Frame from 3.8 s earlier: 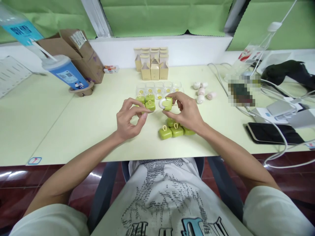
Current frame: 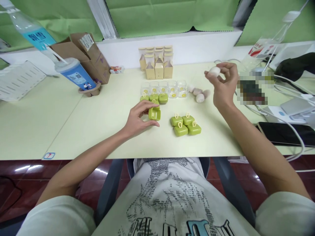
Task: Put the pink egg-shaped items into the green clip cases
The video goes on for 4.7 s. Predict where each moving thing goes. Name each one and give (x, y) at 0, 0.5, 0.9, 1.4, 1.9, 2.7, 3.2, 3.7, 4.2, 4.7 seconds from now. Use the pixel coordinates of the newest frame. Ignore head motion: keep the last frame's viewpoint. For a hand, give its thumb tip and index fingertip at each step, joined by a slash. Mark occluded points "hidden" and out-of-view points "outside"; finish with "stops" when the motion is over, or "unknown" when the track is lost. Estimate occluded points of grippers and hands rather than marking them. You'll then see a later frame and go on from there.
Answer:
green clip case: (155, 113) (156, 111) (156, 114) (160, 113) (162, 110) (155, 108) (153, 108) (167, 104) (165, 104) (164, 104)
pale pink egg-shaped item: (214, 72) (164, 109) (162, 112) (165, 115) (165, 113) (158, 105) (157, 108) hidden hidden hidden
left hand: (161, 127)/(159, 106) (163, 124)/(157, 102) (164, 127)/(160, 105) (160, 121)/(162, 104) (158, 119)/(161, 107) (154, 113)/(157, 100) (158, 118)/(156, 101) (154, 109)/(151, 96) (148, 112)/(146, 102) (148, 111)/(145, 102)
right hand: (209, 75)/(214, 68) (166, 120)/(162, 106) (165, 117)/(159, 108) (159, 125)/(154, 111) (161, 118)/(152, 110) (166, 131)/(171, 127) (174, 108)/(175, 113) (165, 112)/(164, 100) (166, 109)/(162, 102) (165, 107)/(161, 98)

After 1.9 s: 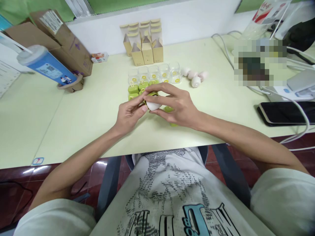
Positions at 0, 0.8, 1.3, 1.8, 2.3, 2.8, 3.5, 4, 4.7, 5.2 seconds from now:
green clip case: (152, 100) (142, 99) (140, 99) (155, 92) (156, 93) (155, 93) (156, 94) (156, 94) hidden hidden
green clip case: (169, 109) (169, 109) (169, 109) (169, 109) (169, 109) (169, 109) (169, 109) (167, 114) (150, 97) (153, 103)
pale pink egg-shaped item: (154, 104) (144, 95) (146, 99) hidden hidden hidden hidden hidden hidden hidden
pale pink egg-shaped item: (196, 82) (196, 82) (196, 82) (196, 82) (196, 82) (196, 82) (196, 83) (195, 70) (158, 96) (156, 102)
left hand: (147, 111)/(151, 97) (141, 105)/(145, 89) (148, 110)/(143, 90) (143, 100)/(137, 85) (139, 104)/(135, 93) (139, 103)/(135, 92) (156, 109)/(162, 108) (164, 118)/(175, 108) (161, 107)/(153, 89) (163, 110)/(160, 92)
right hand: (150, 110)/(140, 102) (157, 124)/(164, 119) (163, 96)/(165, 102) (155, 102)/(154, 89) (158, 99)/(153, 91) (157, 97)/(152, 87) (195, 88)/(191, 81) (189, 75)/(190, 65) (164, 105)/(163, 89) (161, 107)/(159, 96)

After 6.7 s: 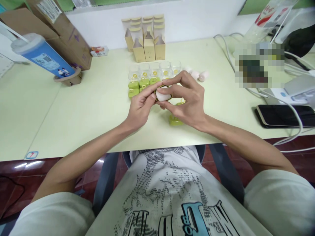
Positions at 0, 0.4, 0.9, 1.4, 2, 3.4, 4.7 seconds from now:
green clip case: (163, 93) (162, 93) (161, 93) (156, 93) (152, 96) (163, 81) (162, 81)
left hand: (156, 94)/(164, 84) (153, 92)/(161, 88) (156, 96)/(160, 85) (156, 94)/(163, 86) (159, 98)/(158, 81) (130, 86)/(132, 81) (148, 92)/(150, 87)
right hand: (157, 101)/(155, 92) (157, 103)/(152, 93) (160, 98)/(149, 90) (159, 106)/(150, 87) (159, 109)/(152, 89) (170, 88)/(162, 78) (197, 68)/(192, 66)

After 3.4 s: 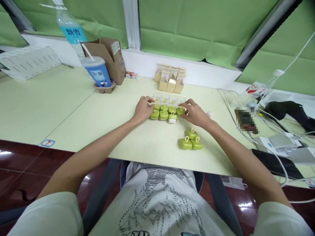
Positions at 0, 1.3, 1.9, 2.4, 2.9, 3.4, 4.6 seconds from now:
green clip case: (185, 144) (185, 144) (177, 142) (175, 116) (176, 120) (175, 120) (180, 121)
pale pink egg-shaped item: (210, 115) (210, 115) (221, 104) (195, 114) (187, 121) (186, 119) (182, 122)
left hand: (151, 106)/(153, 103) (169, 116)/(171, 112) (175, 147)/(188, 142) (176, 123)/(174, 110) (180, 130)/(176, 115) (180, 130)/(172, 115) (181, 131)/(184, 115)
right hand: (182, 115)/(177, 107) (206, 108)/(202, 105) (216, 105)/(214, 99) (189, 122)/(189, 110) (184, 125)/(182, 117) (184, 123)/(178, 114) (187, 126)/(180, 113)

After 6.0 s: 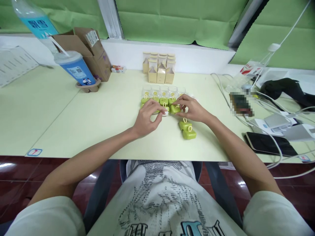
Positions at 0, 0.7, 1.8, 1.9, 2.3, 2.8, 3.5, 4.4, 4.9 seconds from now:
green clip case: (185, 125) hidden (164, 109) (163, 110) (164, 111) (165, 109) (170, 107) (173, 111) (170, 112)
pale pink egg-shaped item: hidden (195, 100) (173, 108) (171, 109) (171, 110) (171, 111) (174, 111) (171, 113) (168, 113)
left hand: (161, 112)/(165, 113) (176, 126)/(195, 128) (168, 118)/(166, 102) (169, 120)/(167, 102) (167, 125)/(167, 103) (165, 112)/(170, 101) (167, 118)/(172, 100) (166, 123)/(173, 102) (166, 117)/(172, 103)
right hand: (175, 114)/(170, 106) (191, 106)/(197, 92) (174, 117)/(173, 103) (172, 116)/(170, 105) (174, 115)/(169, 106) (169, 121)/(164, 106) (167, 117)/(166, 108) (165, 119)/(164, 104) (165, 121)/(164, 105)

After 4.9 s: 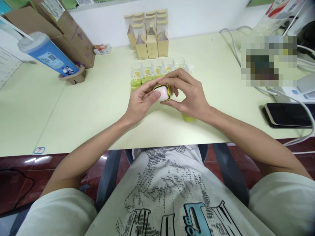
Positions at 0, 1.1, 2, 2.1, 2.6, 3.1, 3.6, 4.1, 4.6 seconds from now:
green clip case: (162, 92) (162, 94) (162, 94) (162, 94) (197, 56) (183, 77) (180, 77) stops
pale pink egg-shaped item: (161, 94) (162, 96) (163, 96) (163, 96) (195, 52) hidden hidden hidden hidden
pale pink egg-shaped item: (189, 69) (189, 69) (189, 69) (189, 69) hidden hidden hidden (191, 69) (205, 60)
left hand: (158, 99)/(165, 80) (161, 99)/(164, 81) (160, 100)/(163, 82) (161, 101)/(163, 82) (162, 96)/(158, 77) (162, 96)/(160, 81) (163, 99)/(163, 85) (181, 135)/(199, 121) (183, 132)/(197, 121)
right hand: (158, 104)/(156, 84) (159, 104)/(157, 87) (160, 102)/(157, 88) (161, 102)/(158, 89) (187, 72)/(192, 34) (184, 84)/(177, 74) (181, 83)/(175, 70) (190, 78)/(189, 61) (197, 63)/(205, 56)

